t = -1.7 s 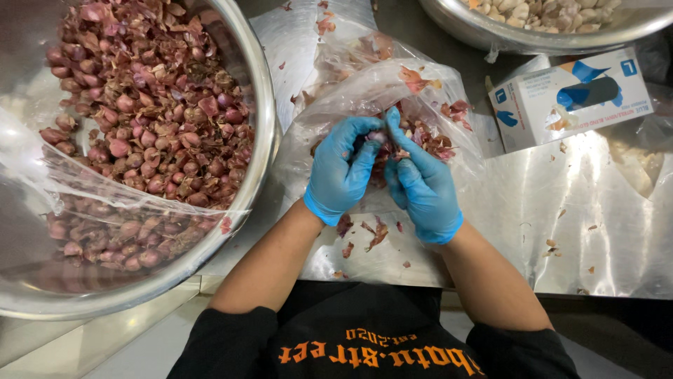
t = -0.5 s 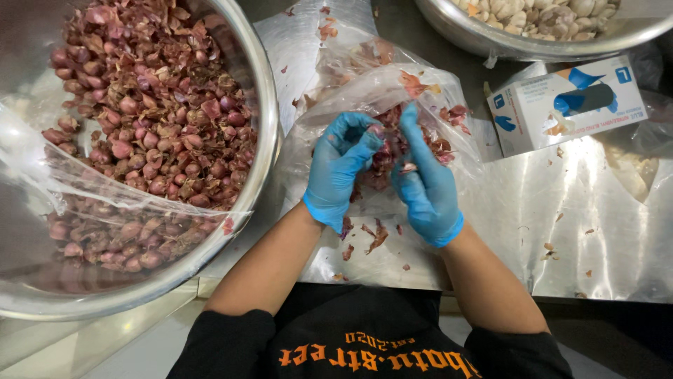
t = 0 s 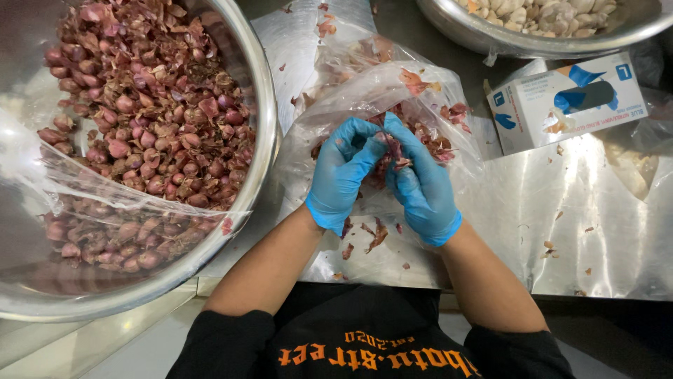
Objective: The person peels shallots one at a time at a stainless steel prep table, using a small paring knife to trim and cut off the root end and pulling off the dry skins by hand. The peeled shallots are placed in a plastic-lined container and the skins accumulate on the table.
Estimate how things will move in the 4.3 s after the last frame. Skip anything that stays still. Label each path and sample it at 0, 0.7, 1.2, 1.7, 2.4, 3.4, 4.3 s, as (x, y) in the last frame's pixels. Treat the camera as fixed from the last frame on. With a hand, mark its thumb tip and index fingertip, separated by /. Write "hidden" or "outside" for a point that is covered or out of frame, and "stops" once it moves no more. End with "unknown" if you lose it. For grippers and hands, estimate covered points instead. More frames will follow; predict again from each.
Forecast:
small paring knife: (389, 149) (391, 143) (407, 146) (416, 139) (392, 148) (381, 151) (396, 137)
small purple shallot: (382, 139) (384, 149) (391, 160) (393, 147) (381, 144) (381, 142) (376, 132)
left hand: (380, 141)/(381, 138) (385, 159)/(386, 150) (387, 162)/(388, 162) (389, 150)/(395, 143) (375, 134)/(380, 138) (383, 156)/(384, 136) (361, 136)/(371, 125)
right hand: (396, 169)/(394, 125) (402, 169)/(392, 137) (415, 161)/(404, 159) (419, 153)/(413, 146) (404, 165)/(405, 116) (400, 172)/(395, 123) (403, 159)/(393, 123)

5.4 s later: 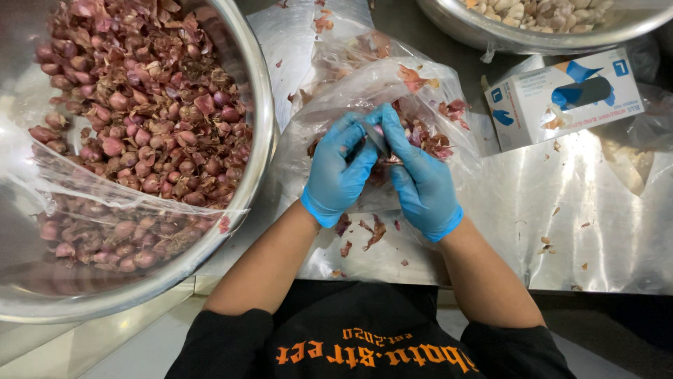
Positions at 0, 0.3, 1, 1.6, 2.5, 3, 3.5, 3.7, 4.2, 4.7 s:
small paring knife: (377, 141) (396, 135) (387, 144) (392, 150) (380, 145) (387, 137) (387, 149) (384, 149) stops
small purple shallot: (376, 131) (374, 132) (377, 137) (380, 134) (384, 138) (377, 132) (381, 132) (381, 136) (380, 138) (389, 148)
left hand: (375, 143)/(384, 128) (375, 137)/(386, 111) (375, 144)/(385, 124) (381, 155)/(391, 117) (382, 153)/(388, 118) (377, 142)/(384, 107) (376, 145)/(390, 120) (375, 145)/(390, 120) (380, 154)/(389, 126) (387, 167)/(392, 157)
right hand: (396, 165)/(389, 121) (402, 157)/(393, 114) (396, 162)/(391, 124) (409, 162)/(409, 112) (403, 169)/(400, 122) (397, 160)/(388, 120) (407, 171)/(406, 119) (403, 170)/(399, 125) (396, 170)/(393, 122) (394, 167)/(396, 132)

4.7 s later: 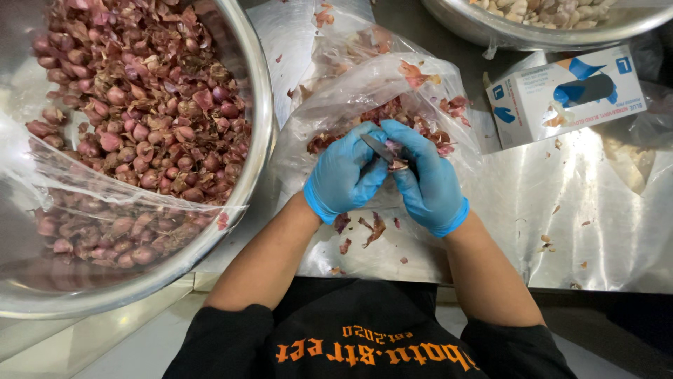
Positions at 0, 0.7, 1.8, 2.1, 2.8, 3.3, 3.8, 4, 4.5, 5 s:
small paring knife: (382, 151) (430, 132) (429, 104) (428, 111) (404, 124) (371, 145) (374, 140) (379, 140) (392, 134) (395, 140)
small purple shallot: hidden hidden hidden hidden (365, 136) (372, 125) (371, 137) (373, 142) (378, 142) (381, 140)
left hand: (387, 164)/(392, 154) (377, 152)/(397, 135) unknown
right hand: (395, 164)/(397, 129) (429, 146)/(418, 127) (420, 136)/(450, 83) (425, 140)/(423, 112) (411, 144)/(409, 109) (393, 161)/(389, 120) (392, 158)/(388, 128) (394, 157)/(392, 129) (401, 151)/(398, 151) (406, 146)/(399, 148)

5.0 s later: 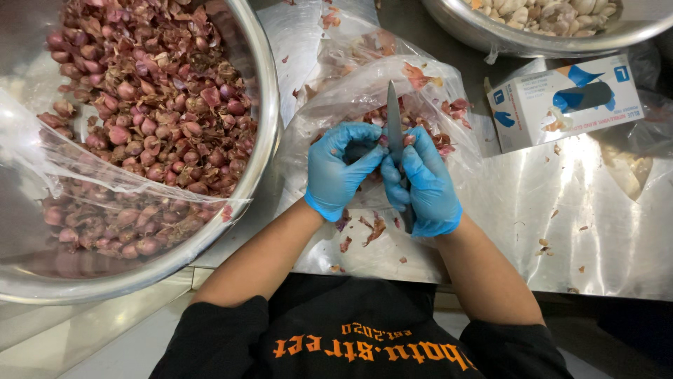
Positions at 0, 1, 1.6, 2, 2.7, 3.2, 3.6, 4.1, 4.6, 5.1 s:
small paring knife: (396, 142) (407, 137) (385, 138) (389, 142) (373, 139) (388, 139) (382, 133) (380, 134) (382, 129) (381, 148)
small purple shallot: (383, 141) (376, 132) (379, 142) (387, 150) (372, 128) (372, 136) (373, 132) (374, 132) (375, 130) (373, 137)
left hand: (382, 152)/(377, 133) (367, 134)/(369, 126) (372, 147)/(373, 138) (383, 156)/(382, 147) (367, 146)/(365, 135) (368, 140)/(366, 131) (367, 137)/(369, 126) (370, 142)/(371, 125) (372, 146)/(370, 127) (370, 148)/(371, 132)
right hand: (407, 147)/(400, 150) (411, 142)/(401, 122) (392, 158)/(389, 128) (395, 151)/(390, 132) (388, 164)/(383, 118) (394, 151)/(376, 124) (389, 157)/(381, 118) (383, 159)/(379, 118) (388, 158)/(382, 120) (391, 169)/(393, 115)

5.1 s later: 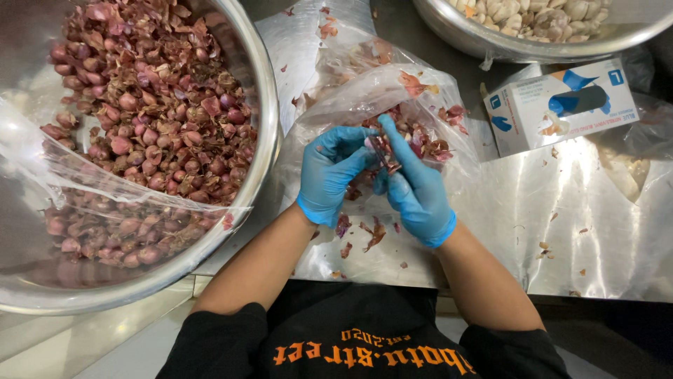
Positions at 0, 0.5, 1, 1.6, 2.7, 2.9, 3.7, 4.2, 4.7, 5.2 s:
small paring knife: (380, 154) (374, 149) (378, 150) (370, 147) (366, 151) (367, 149) (385, 147) (383, 146) (371, 145) (369, 147)
right hand: (390, 174)/(391, 121) (384, 174)/(377, 132) (391, 170)/(390, 120) (384, 169)/(379, 126) (386, 170)/(376, 124) (385, 169)/(377, 126) (396, 156)/(372, 139) (395, 156)/(380, 129) (387, 169)/(384, 120) (384, 171)/(377, 126)

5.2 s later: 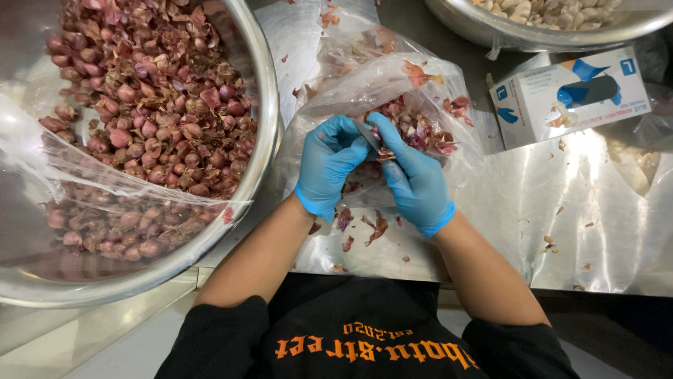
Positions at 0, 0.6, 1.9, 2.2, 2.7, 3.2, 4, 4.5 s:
small paring knife: (371, 139) (377, 137) (379, 134) (374, 129) (374, 116) (372, 119) (385, 117) (376, 117)
right hand: (387, 163)/(380, 118) (388, 161)/(383, 117) (388, 159)/(381, 125) (388, 155)/(387, 124) (387, 144)/(398, 93) (388, 145)/(387, 103) (400, 141)/(395, 99) (392, 140)/(393, 94)

